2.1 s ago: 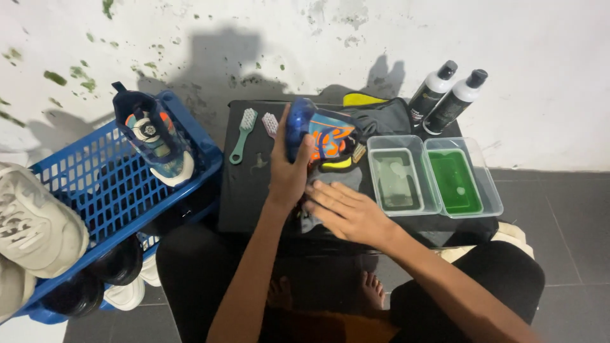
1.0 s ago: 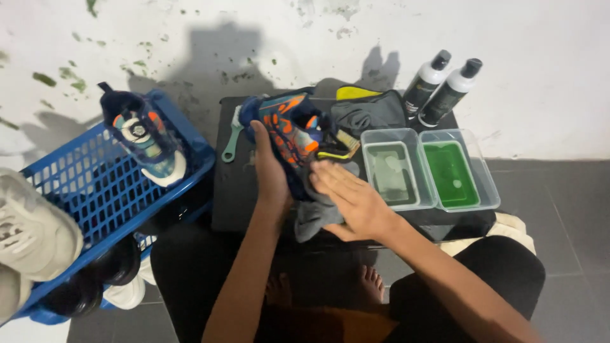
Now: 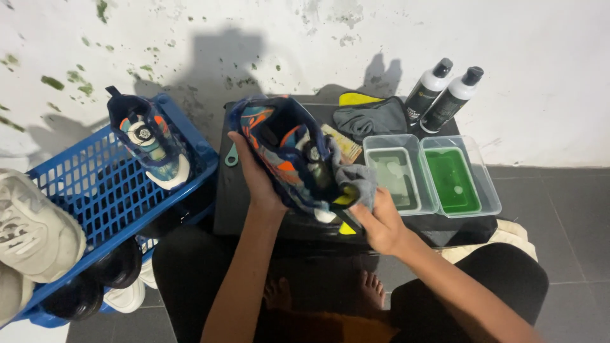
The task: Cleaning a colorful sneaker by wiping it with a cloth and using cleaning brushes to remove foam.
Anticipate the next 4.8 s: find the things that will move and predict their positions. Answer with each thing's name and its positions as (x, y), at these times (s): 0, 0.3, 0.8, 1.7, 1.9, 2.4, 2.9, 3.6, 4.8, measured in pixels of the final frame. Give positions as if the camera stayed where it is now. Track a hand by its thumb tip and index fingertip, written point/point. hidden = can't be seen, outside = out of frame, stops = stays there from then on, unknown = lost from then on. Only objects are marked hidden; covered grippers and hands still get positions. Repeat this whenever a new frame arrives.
blue and orange patterned sneaker: (291, 154) (307, 159) (307, 160) (314, 165) (312, 165) (315, 164) (322, 141) (282, 145) (320, 158)
gray and yellow microfiber cloth: (354, 191) (376, 181) (401, 173) (371, 194) (367, 198) (399, 172) (346, 179) (357, 208) (404, 156)
left hand: (233, 135)/(275, 116) (250, 129)/(290, 116) (242, 123)/(287, 109) (264, 122)/(307, 123) (263, 122)/(307, 122) (264, 120)/(307, 119) (280, 129)/(313, 134) (207, 127)/(241, 101) (301, 129)/(307, 155)
right hand: (353, 199)/(335, 193) (383, 179)/(371, 186) (402, 166)/(392, 155) (370, 209)/(356, 183) (362, 204)/(353, 186) (394, 186)/(393, 168) (323, 223)/(304, 192) (349, 178)/(348, 177) (363, 156)/(381, 150)

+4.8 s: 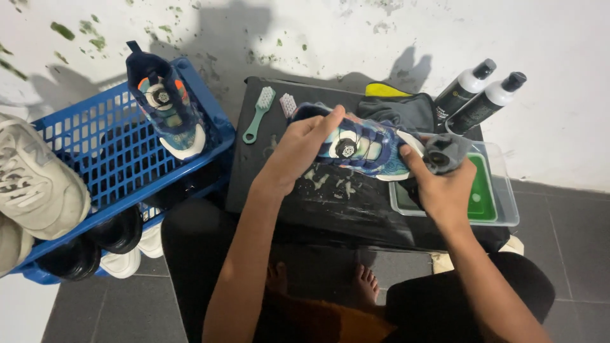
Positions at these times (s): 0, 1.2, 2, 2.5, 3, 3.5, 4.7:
blue and orange patterned sneaker: (355, 146) (364, 183) (398, 147) (369, 109) (339, 139) (343, 150) (316, 152)
gray and yellow microfiber cloth: (442, 154) (399, 153) (453, 154) (447, 146) (393, 176) (391, 212) (383, 192)
left hand: (346, 111)/(343, 141) (363, 164)/(350, 172) (387, 189)/(338, 98) (352, 155)/(349, 132) (333, 129)/(295, 94) (344, 170)/(302, 95) (316, 97)/(316, 94)
right hand: (398, 149)/(416, 145) (393, 152)/(398, 147) (435, 143)/(406, 138) (430, 153)/(434, 136) (374, 188)/(375, 174) (387, 179)/(378, 182) (396, 214)/(384, 188)

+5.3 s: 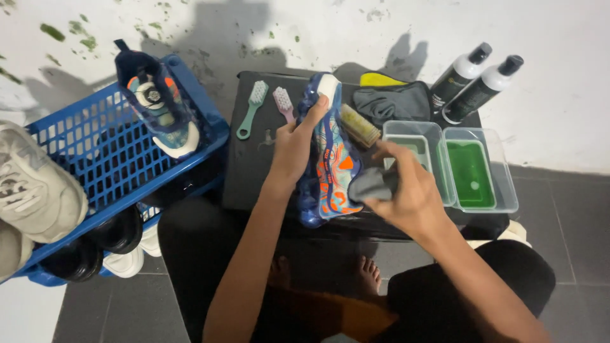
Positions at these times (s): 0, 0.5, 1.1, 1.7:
blue and orange patterned sneaker: (326, 154) (332, 144) (354, 181) (354, 173)
gray and yellow microfiber cloth: (374, 185) (400, 176) (377, 144) (386, 174)
left hand: (336, 100)/(332, 116) (327, 102)/(326, 109) (367, 119)/(351, 115) (361, 131)/(364, 124)
right hand: (363, 184)/(371, 157) (415, 153)/(408, 148) (367, 165)/(370, 138) (382, 187)/(383, 152)

